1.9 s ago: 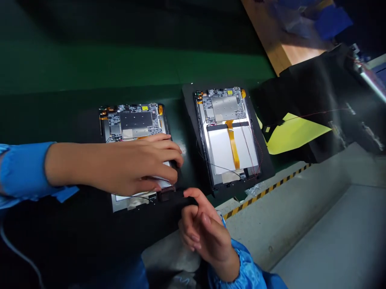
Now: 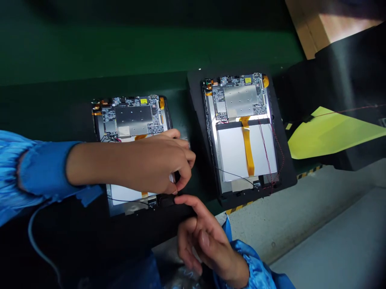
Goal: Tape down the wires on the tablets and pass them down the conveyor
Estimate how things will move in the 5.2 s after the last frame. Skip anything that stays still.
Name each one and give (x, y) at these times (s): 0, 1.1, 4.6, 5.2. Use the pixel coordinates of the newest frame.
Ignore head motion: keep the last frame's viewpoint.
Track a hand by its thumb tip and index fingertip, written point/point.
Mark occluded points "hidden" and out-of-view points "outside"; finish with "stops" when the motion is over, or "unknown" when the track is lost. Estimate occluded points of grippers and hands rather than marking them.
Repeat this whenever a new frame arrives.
yellow tape backing sheet: (329, 133) (329, 133) (289, 147) (280, 150)
left hand: (174, 181)/(170, 194) (171, 180)/(171, 194) (379, 269)/(297, 172) unknown
right hand: (199, 231)/(168, 207) (208, 219)/(169, 199) (332, 208)/(325, 189) (325, 204)/(329, 189)

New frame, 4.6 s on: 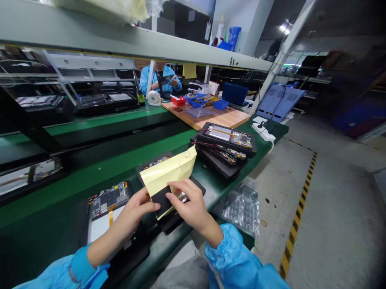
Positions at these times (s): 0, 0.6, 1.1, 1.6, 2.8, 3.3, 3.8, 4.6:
small black tape strip: (167, 191) (167, 191) (168, 195) (134, 203) (115, 197) (113, 206) (116, 207) (120, 207)
left hand: (166, 199)/(168, 186) (168, 190)/(172, 186) (166, 187)/(168, 186) (145, 169)/(148, 167) (132, 201)/(126, 207) (131, 199)/(124, 201) (140, 202)/(131, 198) (137, 199)/(126, 199)
right hand: (167, 191)/(164, 187) (168, 191)/(164, 186) (174, 196)/(172, 202) (142, 218)/(137, 208) (119, 197)/(126, 200) (112, 215)/(125, 212) (119, 207)/(131, 208) (129, 211)/(128, 213)

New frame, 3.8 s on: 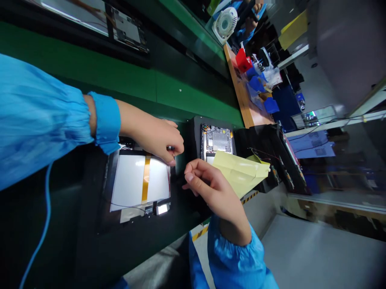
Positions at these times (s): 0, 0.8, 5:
open tablet on black foam pad: (90, 14) (90, 14) (178, 56)
small black tape strip: (180, 173) (171, 167) hidden
left hand: (176, 163)/(168, 152) (173, 158)/(169, 154) (162, 28)/(152, 34)
right hand: (180, 173)/(186, 179) (173, 174)/(174, 179) (190, 60)/(194, 61)

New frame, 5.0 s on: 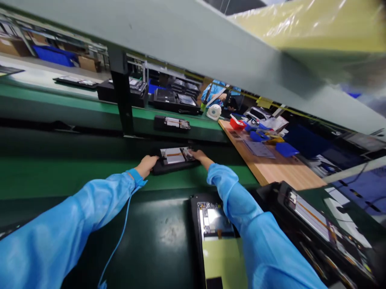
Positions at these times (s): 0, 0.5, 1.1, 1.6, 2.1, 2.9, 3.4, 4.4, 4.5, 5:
open tablet on black foam pad: (177, 156) (143, 221) (142, 226) stops
yellow tape backing sheet: (223, 263) (223, 263) (223, 263) (223, 270) (222, 271) (230, 275) stops
small black tape strip: hidden hidden outside outside outside (158, 286) (168, 258) (178, 243) (174, 242) (166, 245)
small wired speaker module: hidden outside outside outside outside outside outside (152, 275) (149, 273) (146, 270)
left hand: (165, 150)/(161, 151) outside outside/(213, 279) outside/(213, 281) outside/(212, 283) outside outside (120, 266)/(141, 271) (117, 265)/(144, 269) (116, 271)/(141, 277)
right hand: (186, 152)/(189, 150) (152, 196)/(150, 185) outside/(215, 280) outside/(218, 284) outside outside/(163, 284) outside/(168, 266) (157, 274)/(176, 247) (154, 273)/(173, 246) (151, 268)/(168, 247)

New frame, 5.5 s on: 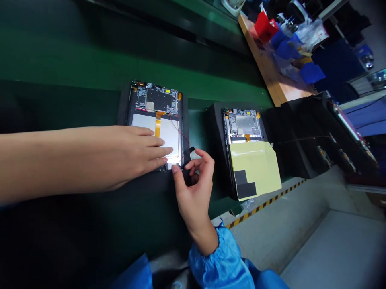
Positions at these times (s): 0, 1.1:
left hand: (138, 168)/(162, 171) (145, 161)/(168, 167)

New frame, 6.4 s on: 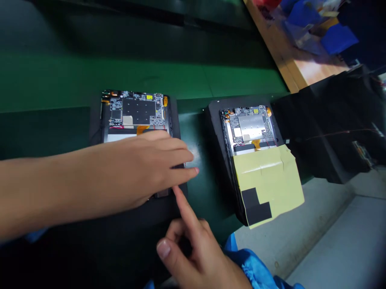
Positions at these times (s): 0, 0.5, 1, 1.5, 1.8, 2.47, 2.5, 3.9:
small black tape strip: hidden (173, 180) (174, 180) (174, 181) (179, 178) hidden hidden (172, 157)
right hand: (148, 252)/(170, 187) (148, 253)/(169, 188) (143, 259)/(168, 185) (149, 254)/(166, 186) (163, 228)/(170, 183) (161, 220)/(164, 185) (161, 220)/(164, 185) (177, 177)/(166, 163)

